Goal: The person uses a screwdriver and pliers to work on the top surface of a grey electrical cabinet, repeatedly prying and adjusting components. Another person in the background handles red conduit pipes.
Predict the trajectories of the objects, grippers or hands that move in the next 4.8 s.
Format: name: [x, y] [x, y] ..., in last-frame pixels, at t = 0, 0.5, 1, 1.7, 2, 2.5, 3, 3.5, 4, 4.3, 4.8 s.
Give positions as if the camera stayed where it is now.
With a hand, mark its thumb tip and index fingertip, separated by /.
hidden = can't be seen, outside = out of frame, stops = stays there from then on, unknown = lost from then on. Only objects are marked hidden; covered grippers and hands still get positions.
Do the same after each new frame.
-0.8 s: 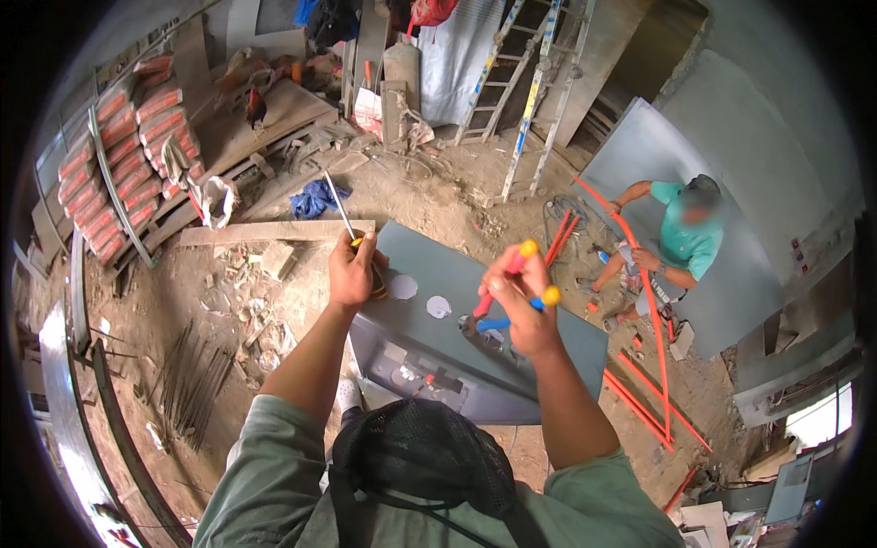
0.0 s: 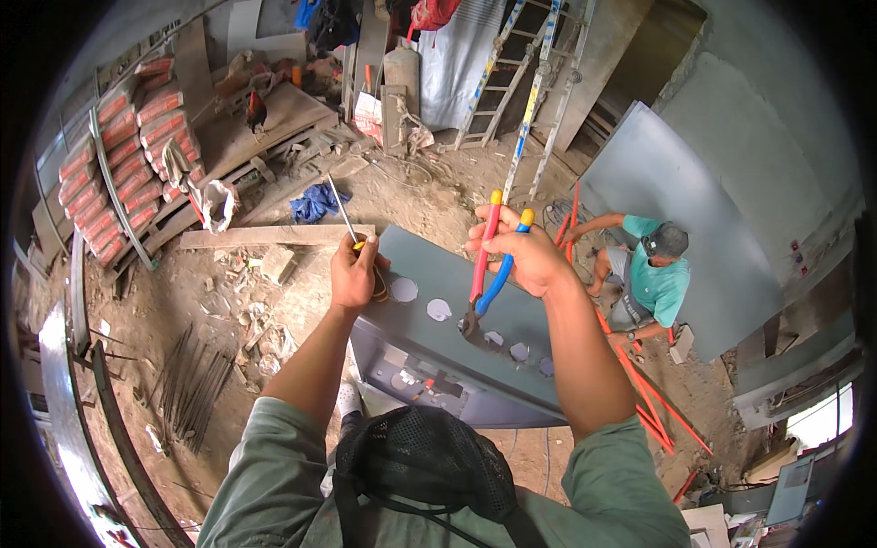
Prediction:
pliers with red and blue handles: [489, 278] [495, 274] [495, 289] [467, 277] [478, 291] [469, 276] [497, 289] [512, 341] [491, 303] [487, 288] [498, 326]
right hand: [489, 243]/[478, 214] [503, 244]/[493, 209] [492, 257]/[487, 225] [444, 208]/[451, 215] [470, 239]/[476, 247] [455, 199]/[464, 214] [504, 229]/[510, 238] [560, 320]/[563, 318] [516, 245]/[520, 249] [495, 213]/[502, 227] [545, 273]/[549, 286]

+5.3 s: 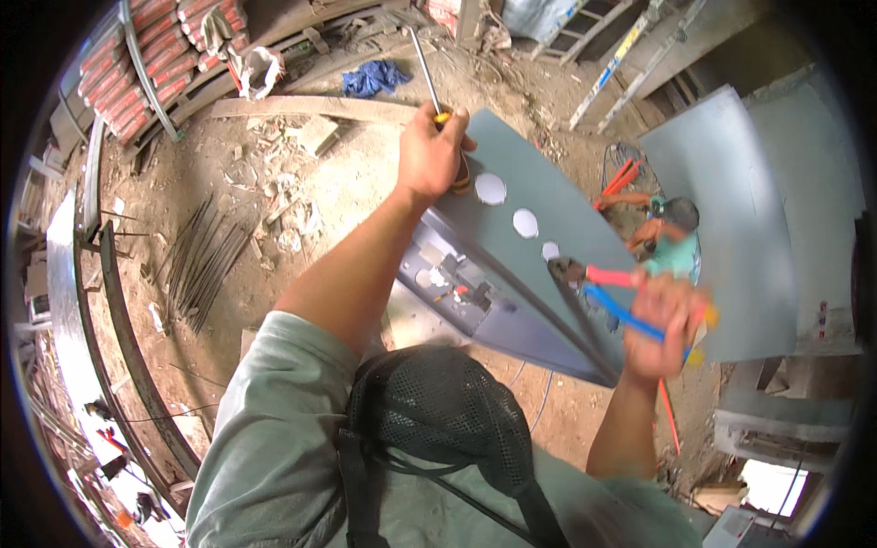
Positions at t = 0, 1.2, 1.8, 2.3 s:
pliers with red and blue handles: [614, 293] [609, 223] [563, 185] [622, 319]
screwdriver with yellow and black handle: [438, 114] [436, 120] [455, 123] [454, 124]
left hand: [463, 114]/[459, 124] [464, 118]/[459, 130] [484, 125]/[473, 138] [478, 125]/[468, 137]
right hand: [684, 278]/[680, 284] [629, 162]/[629, 175] [561, 104]/[568, 117] [685, 338]/[675, 339]

